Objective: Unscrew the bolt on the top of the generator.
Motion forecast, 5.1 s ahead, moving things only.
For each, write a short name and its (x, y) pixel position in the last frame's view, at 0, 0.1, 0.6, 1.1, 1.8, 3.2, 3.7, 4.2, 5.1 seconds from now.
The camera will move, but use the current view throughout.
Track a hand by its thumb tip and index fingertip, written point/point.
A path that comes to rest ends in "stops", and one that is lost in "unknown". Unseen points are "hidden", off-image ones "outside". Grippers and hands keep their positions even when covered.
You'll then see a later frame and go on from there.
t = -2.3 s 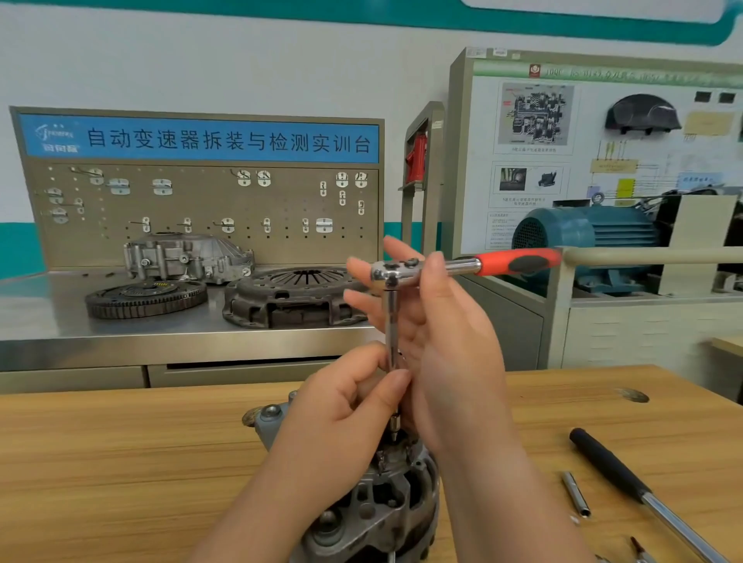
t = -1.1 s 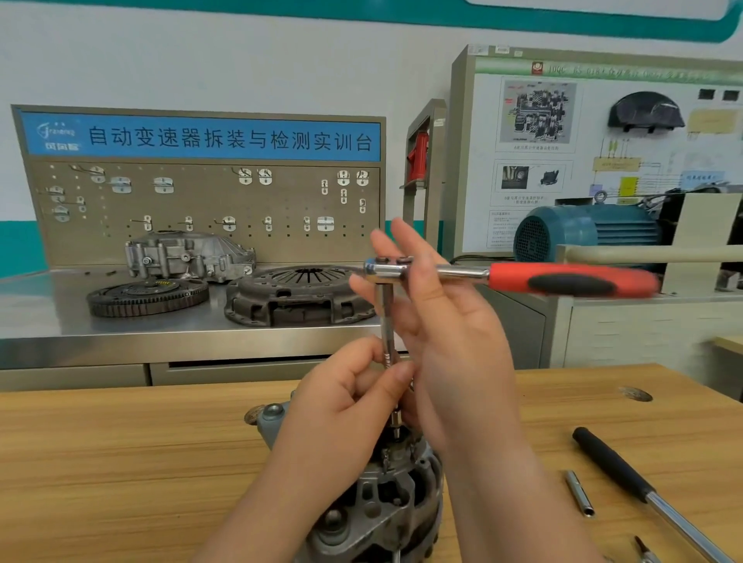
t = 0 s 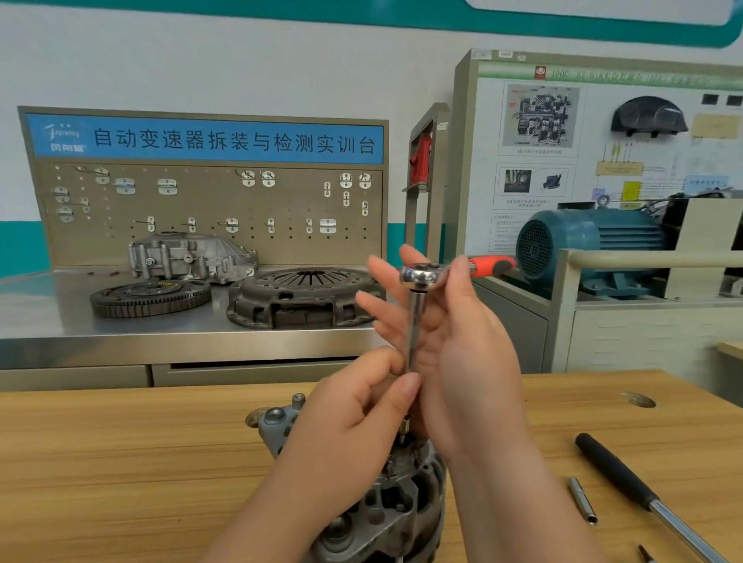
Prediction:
red-handled ratchet wrench with extension bar: (450, 270) (474, 271) (472, 285) (457, 288) (453, 272) (452, 271) (464, 268) (469, 270) (475, 275)
left hand: (420, 375)/(415, 395) (419, 368)/(403, 393) (416, 369)/(415, 386) (421, 372)/(422, 385) (417, 371)/(432, 373) (416, 372)/(422, 382) (417, 369)/(418, 384) (420, 372)/(418, 385) (410, 367)/(424, 382)
right hand: (453, 264)/(391, 250) (421, 253)/(396, 233) (408, 265)/(397, 229) (403, 271)/(393, 230) (453, 263)/(387, 252) (449, 260)/(389, 249) (444, 254)/(385, 245) (430, 256)/(384, 241) (455, 262)/(386, 251)

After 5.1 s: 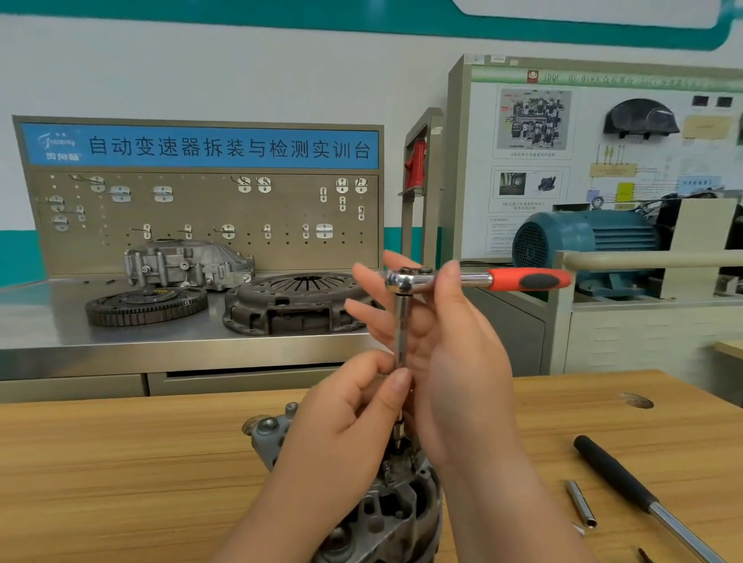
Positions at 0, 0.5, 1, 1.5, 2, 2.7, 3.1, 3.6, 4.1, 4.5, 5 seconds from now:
red-handled ratchet wrench with extension bar: (467, 280) (456, 274) (462, 278) (458, 276) (455, 273) (431, 308) (464, 287) (472, 291) (456, 295) (467, 277) (463, 289)
left hand: (404, 372)/(418, 387) (409, 377)/(421, 372) (407, 375)/(413, 385) (410, 375)/(420, 377) (409, 376)/(414, 393) (415, 381)/(415, 372) (413, 374)/(420, 373) (415, 374)/(416, 383) (411, 377)/(424, 365) (408, 371)/(422, 354) (401, 375)/(419, 348)
right hand: (446, 267)/(378, 257) (432, 265)/(363, 256) (433, 262)/(377, 257) (428, 264)/(370, 259) (434, 266)/(373, 259) (374, 293)/(379, 225) (395, 276)/(378, 239) (404, 267)/(390, 237) (390, 269)/(388, 228) (423, 264)/(384, 243) (399, 267)/(383, 235)

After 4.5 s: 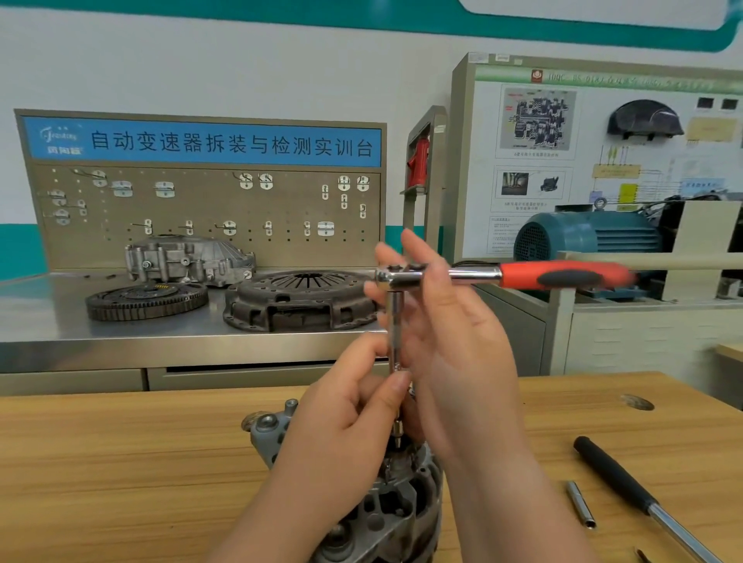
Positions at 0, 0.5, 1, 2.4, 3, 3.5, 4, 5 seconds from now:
red-handled ratchet wrench with extension bar: (470, 274) (466, 286) (452, 288) (433, 294) (468, 280) (465, 276) stops
left hand: (409, 369)/(424, 352) (403, 373)/(421, 346) (404, 372)/(420, 338) (406, 374)/(414, 330) (411, 373)/(412, 326) (413, 369)/(418, 326) (414, 371)/(423, 328) (410, 369)/(416, 327)
right hand: (427, 260)/(387, 239) (401, 263)/(386, 231) (396, 275)/(386, 234) (386, 278)/(380, 235) (411, 265)/(383, 235) (420, 261)/(379, 240) (420, 261)/(379, 250) (443, 262)/(383, 255)

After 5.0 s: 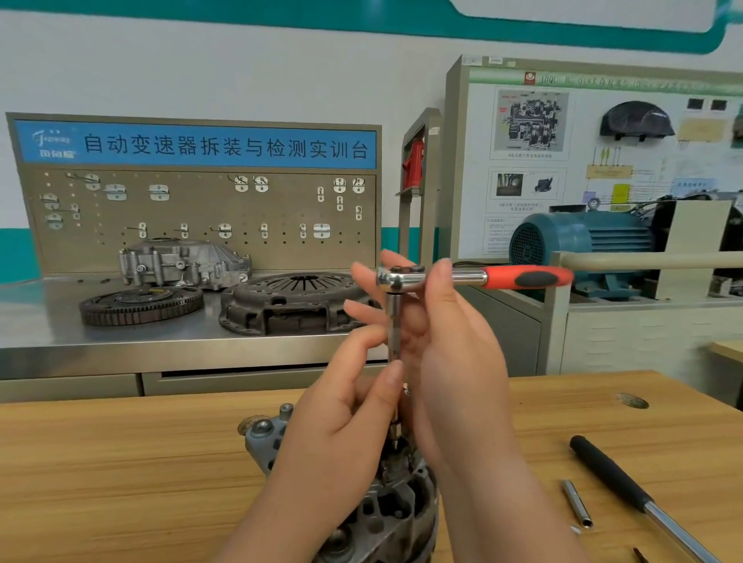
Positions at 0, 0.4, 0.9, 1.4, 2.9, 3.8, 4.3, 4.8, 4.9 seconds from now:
red-handled ratchet wrench with extension bar: (461, 276) (447, 285) (451, 284) (460, 281) (454, 275) (450, 287) (448, 294) (449, 293) (464, 279)
left hand: (405, 372)/(411, 329) (400, 365)/(404, 329) (403, 372)/(407, 327) (404, 370)/(412, 332) (408, 372)/(418, 342) (405, 367)/(418, 347) (410, 370)/(426, 359) (409, 374)/(422, 363) (413, 370)/(429, 362)
right hand: (437, 265)/(377, 258) (388, 272)/(369, 242) (393, 270)/(372, 242) (405, 266)/(376, 244) (416, 255)/(372, 242) (390, 278)/(377, 241) (381, 283)/(355, 252) (382, 270)/(368, 229) (423, 252)/(379, 239)

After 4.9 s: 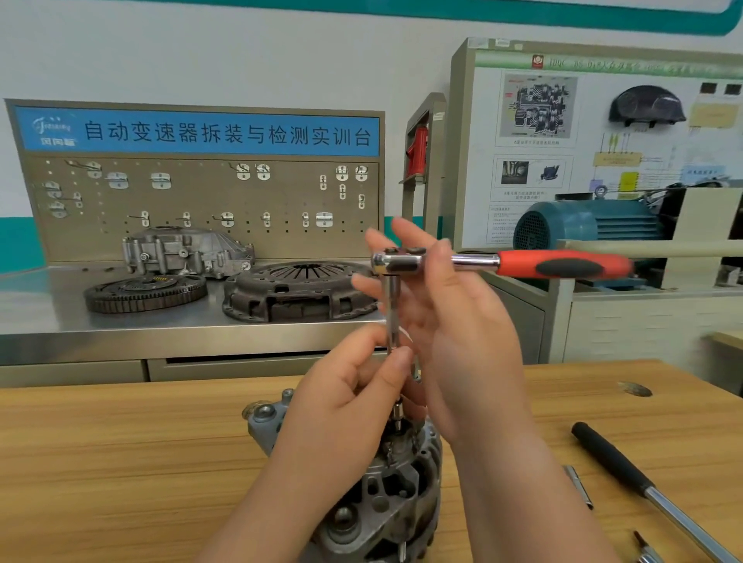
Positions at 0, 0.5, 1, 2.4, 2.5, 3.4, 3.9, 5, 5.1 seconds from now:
red-handled ratchet wrench with extension bar: (469, 261) (446, 236) (332, 202) (388, 218) (401, 220) (472, 263) (481, 282) (516, 260) (526, 254)
small thin metal bolt: hidden (396, 426) (392, 431) outside outside hidden hidden hidden hidden
left hand: (417, 353)/(432, 346) (401, 353)/(428, 345) (342, 314)/(358, 312) (383, 333)/(406, 328) (390, 338)/(411, 333) (364, 347)/(363, 327) (290, 387)/(302, 392) (286, 434)/(258, 447) (292, 447)/(259, 453)
right hand: (427, 232)/(383, 220) (463, 230)/(387, 252) (383, 420)/(400, 425) (518, 540)/(520, 542) (517, 545)/(520, 545) (411, 202)/(358, 209) (488, 253)/(466, 259) (539, 235)/(514, 239) (549, 230)/(520, 235)

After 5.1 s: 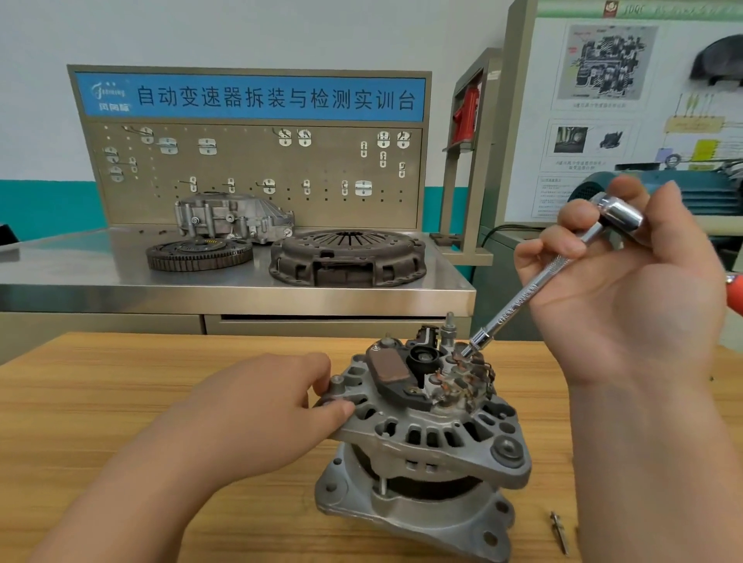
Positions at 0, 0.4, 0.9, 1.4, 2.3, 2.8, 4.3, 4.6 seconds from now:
red-handled ratchet wrench with extension bar: (620, 215) (638, 212) (632, 210) (565, 220) (547, 225) (540, 226) (516, 240) (511, 219)
silver car generator (alternator): (423, 439) (437, 433) (453, 439) (441, 435) (445, 429) (446, 431) (459, 436) (459, 436)
left hand: (359, 394)/(328, 398) outside/(408, 543) (484, 447)/(460, 398) (396, 472)/(377, 330) (474, 495)/(410, 343) (475, 492)/(402, 338) (479, 314)/(502, 320) (482, 313)/(502, 339)
right hand: (649, 189)/(618, 193) (669, 184)/(633, 187) (665, 182)/(629, 185) (584, 183)/(547, 194) (564, 187)/(522, 200) (556, 188)/(514, 206) (468, 181)/(444, 175) (526, 196)/(477, 197)

